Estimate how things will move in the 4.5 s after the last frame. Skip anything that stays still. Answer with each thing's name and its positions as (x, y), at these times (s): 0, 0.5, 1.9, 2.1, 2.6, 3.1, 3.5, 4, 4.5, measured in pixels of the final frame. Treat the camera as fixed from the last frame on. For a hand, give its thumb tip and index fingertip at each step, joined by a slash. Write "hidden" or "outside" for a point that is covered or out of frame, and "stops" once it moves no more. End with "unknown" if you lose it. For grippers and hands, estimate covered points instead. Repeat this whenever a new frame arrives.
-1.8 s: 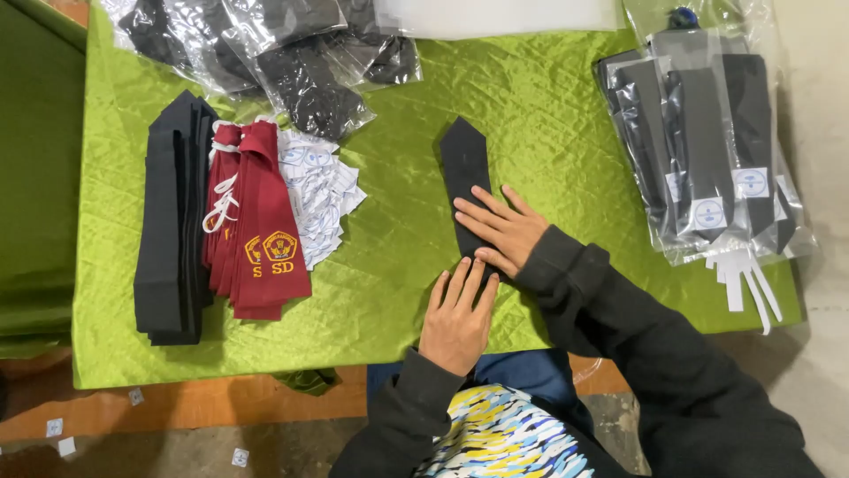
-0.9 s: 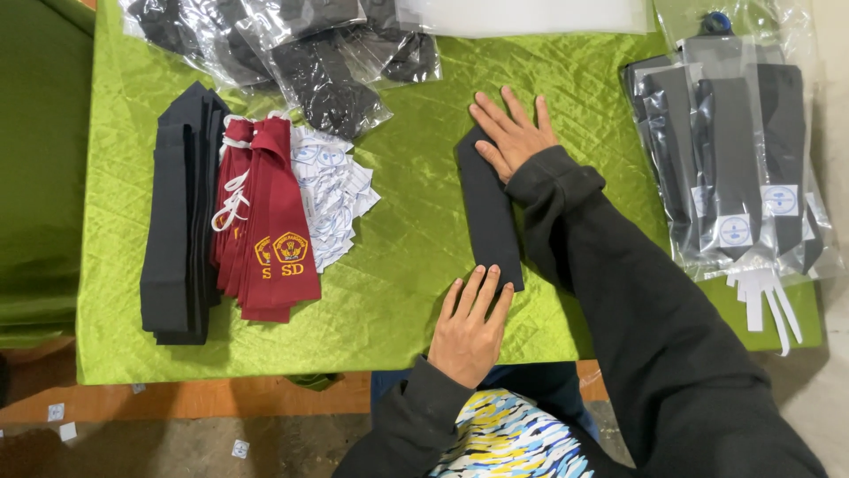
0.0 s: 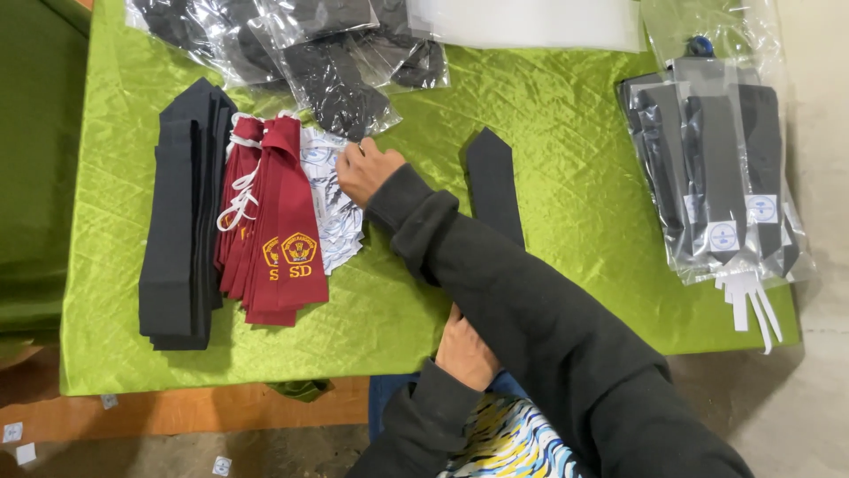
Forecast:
clear plastic sleeve: hidden hidden hidden (530, 21) (530, 31) (549, 39) (547, 48) (519, 66) (519, 66)
left hand: (507, 321)/(513, 302) (509, 312)/(516, 289) (435, 127)/(442, 120) (434, 131)/(441, 121) (434, 133)/(441, 122) (434, 133)/(441, 123) (435, 132)/(442, 123) (431, 126)/(437, 120) (442, 119)/(446, 117)
right hand: (352, 163)/(353, 167) (512, 161)/(492, 165) (583, 58)/(575, 44) (581, 62)/(575, 61) (563, 70)/(569, 69) (558, 89)/(567, 81) (590, 77)/(585, 63) (560, 109)/(551, 102) (493, 170)/(497, 145)

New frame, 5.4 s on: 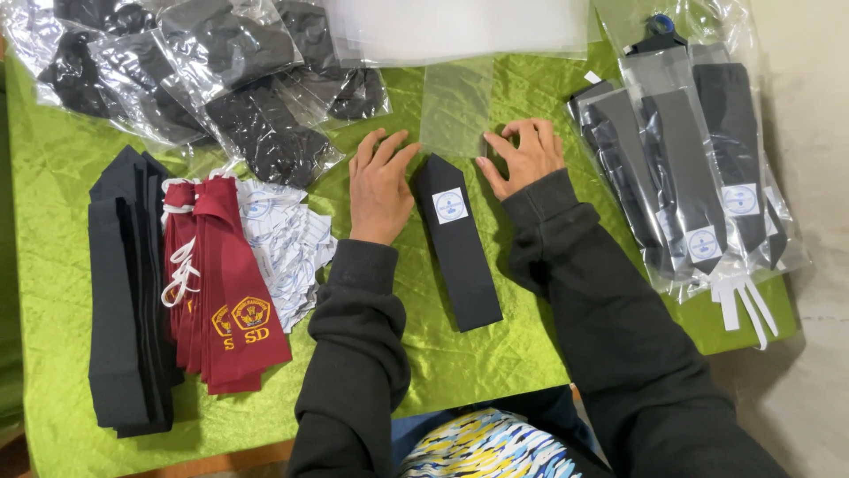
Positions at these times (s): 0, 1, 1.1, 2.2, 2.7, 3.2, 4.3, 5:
clear plastic sleeve: (458, 90) (439, 80) (437, 82) (431, 83) (420, 82) (429, 83) (429, 86) (429, 90)
left hand: (392, 171)/(415, 149) (396, 164)/(414, 134) (401, 153)/(405, 128) (406, 126)/(384, 96) (412, 129)/(384, 97) (414, 124)/(388, 102) (411, 137)/(407, 126) (414, 142)/(412, 146)
right hand: (483, 157)/(490, 138) (466, 127)/(467, 128) (466, 127)/(465, 129) (457, 133)/(453, 132) (457, 131)/(456, 109) (442, 147)/(450, 120) (454, 130)/(457, 134) (458, 175)/(482, 160)

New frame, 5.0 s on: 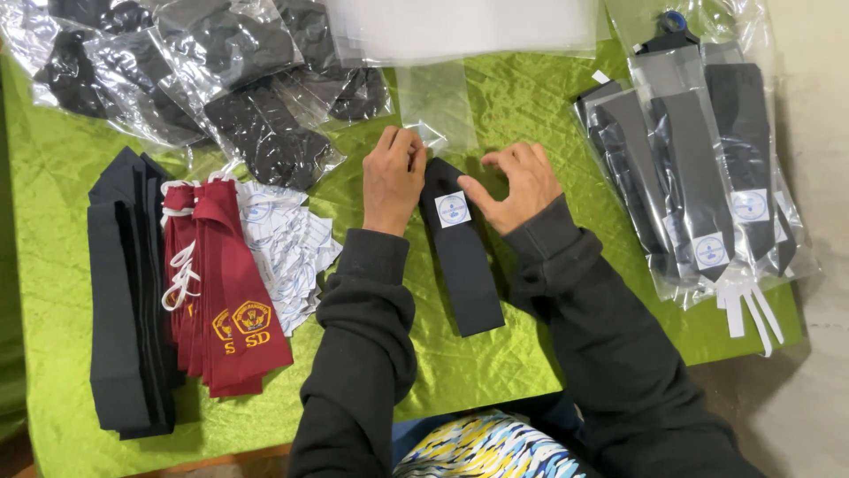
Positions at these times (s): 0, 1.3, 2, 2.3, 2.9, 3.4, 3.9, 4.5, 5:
folded black necktie: (460, 250) (472, 226) (470, 222) (467, 222) (468, 221) (470, 219) stops
small white label with blue logo: (452, 210) (480, 183) (473, 180) (470, 179) (472, 178) (473, 177) (475, 175) stops
clear plastic sleeve: (432, 93) (449, 88) (448, 88) (451, 88) (451, 88) (451, 90) stops
left hand: (417, 146)/(415, 151) (429, 154)/(424, 160) (421, 171)/(435, 154) (384, 141)/(378, 117) (418, 159)/(412, 125) (417, 147)/(421, 133) (403, 160)/(419, 129) (422, 134)/(409, 111) (428, 148)/(419, 118)
right hand: (461, 182)/(486, 166) (470, 174)/(481, 175) (464, 170)/(475, 167) (463, 171)/(470, 166) (465, 169)/(470, 166) stops

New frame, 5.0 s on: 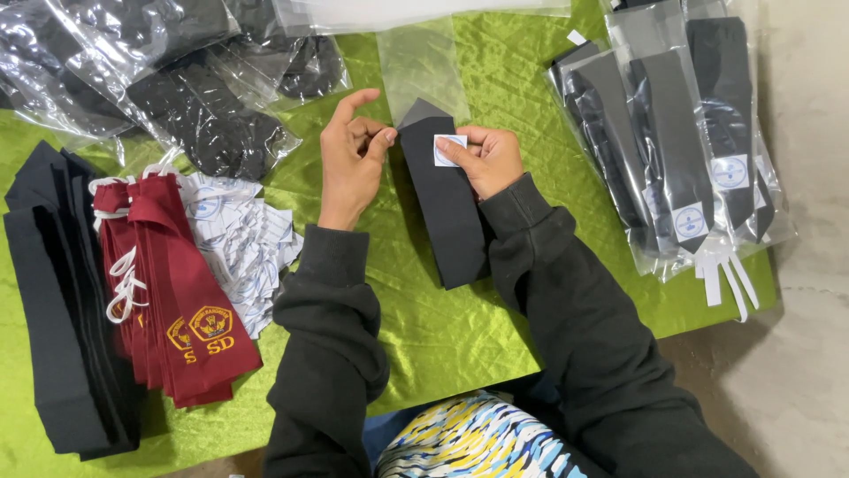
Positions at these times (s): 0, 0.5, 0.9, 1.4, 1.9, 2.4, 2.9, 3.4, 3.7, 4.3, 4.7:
folded black necktie: (446, 197) (446, 198) (446, 196) (446, 200) (445, 204) (436, 209) (439, 205) (445, 213) (442, 209) (450, 209) (461, 212)
small white label with blue logo: (450, 150) (448, 152) (448, 150) (446, 154) (447, 156) (440, 168) (443, 162) (442, 171) (442, 166) (447, 168) (453, 178)
clear plastic sleeve: (421, 62) (419, 64) (389, 68) (383, 77) (391, 81) (398, 74) (389, 76) (422, 71) (402, 78) (405, 81) (411, 84)
left hand: (392, 129)/(380, 95) (393, 122)/(382, 96) (391, 135)/(381, 94) (406, 159)/(402, 96) (384, 132)/(339, 108) (407, 136)/(359, 92) (407, 166)/(382, 88) (392, 140)/(382, 98) (387, 139)/(380, 98) (389, 132)/(381, 96) (398, 132)/(396, 113)
right hand: (441, 143)/(448, 129) (438, 140)/(446, 137) (441, 140)/(446, 137) (437, 151)/(441, 106) (433, 149)/(437, 133) (423, 169)/(433, 121) (433, 160)/(437, 118) (429, 173)/(433, 116) (432, 161)/(452, 93) (435, 164)/(463, 178) (441, 177)/(440, 178)

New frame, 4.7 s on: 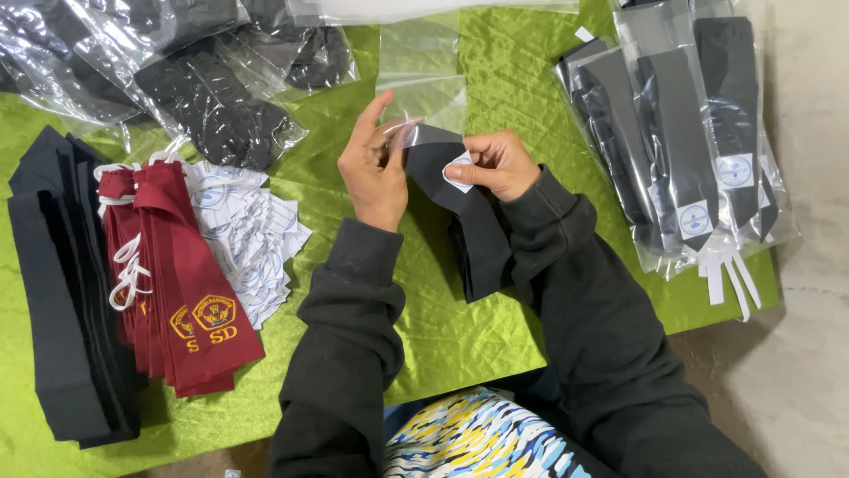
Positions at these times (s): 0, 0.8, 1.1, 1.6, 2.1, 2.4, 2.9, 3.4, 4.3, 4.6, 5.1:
folded black necktie: (467, 207) (461, 199) (461, 195) (456, 201) (451, 206) (451, 204) (455, 223) (452, 217) (429, 223) (422, 217) (427, 224)
small white label with blue logo: (459, 173) (460, 157) (459, 153) (448, 158) (437, 156) (432, 153) (433, 176) (432, 170) (427, 191) (422, 189) (428, 198)
clear plastic sleeve: (421, 76) (425, 72) (431, 67) (431, 71) (420, 78) (407, 69) (401, 84) (396, 79) (376, 53) (376, 53) (380, 44)
left hand: (407, 125)/(405, 106) (408, 158)/(409, 95) (413, 165)/(424, 99) (434, 142)/(421, 110) (430, 148)/(415, 117) (426, 152)/(394, 107) (416, 181)/(353, 131) (424, 181)/(334, 138) (420, 174)/(410, 171) (415, 179)/(398, 153) (420, 188)/(408, 162)
right hand: (447, 171)/(447, 172) (447, 151)/(479, 168) (446, 148)/(480, 166) (435, 152)/(464, 151) (445, 171)/(447, 132) (474, 223)/(474, 191) (481, 233)/(479, 213) (479, 223)/(477, 207) (476, 184)/(473, 169) (447, 86)/(440, 73) (384, 14)/(396, 2)

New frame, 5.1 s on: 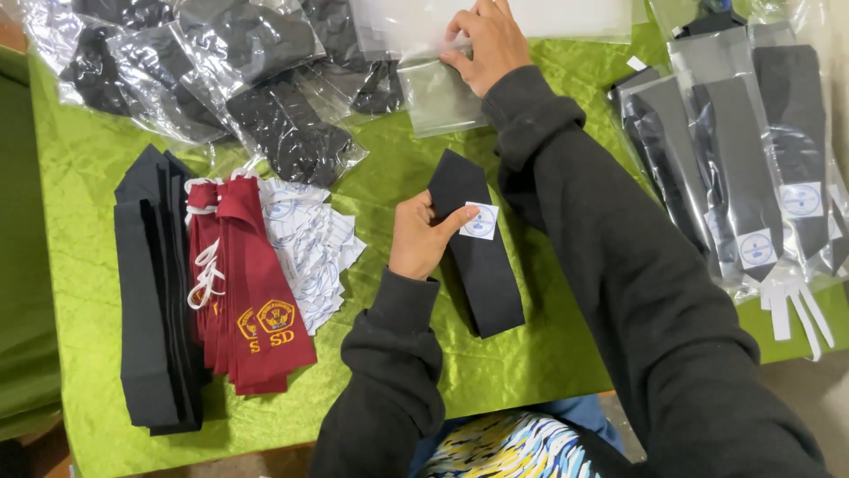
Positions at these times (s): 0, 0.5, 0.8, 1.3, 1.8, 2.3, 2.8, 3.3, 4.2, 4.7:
folded black necktie: (478, 246) (493, 283) (493, 309) (497, 305) (493, 276) (496, 283) (496, 289) (497, 285) (495, 301) (499, 296)
small white label with blue logo: (479, 220) (501, 265) (498, 291) (498, 286) (500, 253) (494, 251) (490, 254) (492, 250) (486, 264) (489, 257)
clear plastic sleeve: (438, 77) (473, 121) (481, 141) (480, 136) (480, 136) (480, 136) (480, 136) (480, 136) (491, 135) (474, 128)
left hand: (473, 211)/(461, 186) (506, 251)/(495, 241) (497, 281)/(488, 227) (504, 276)/(493, 215) (496, 241)/(481, 194) (488, 239)/(491, 208) (488, 248)/(498, 214) (484, 236)/(468, 195) (481, 185)/(446, 177) (461, 169)/(450, 160)
right hand: (442, 50)/(455, 40) (515, 154)/(506, 162) (518, 227)/(506, 224) (506, 216)/(495, 191) (520, 220)/(515, 204) (496, 244)/(509, 244) (494, 250)/(518, 212) (500, 247)/(517, 209) (497, 260)/(527, 250) (499, 253)/(533, 247)

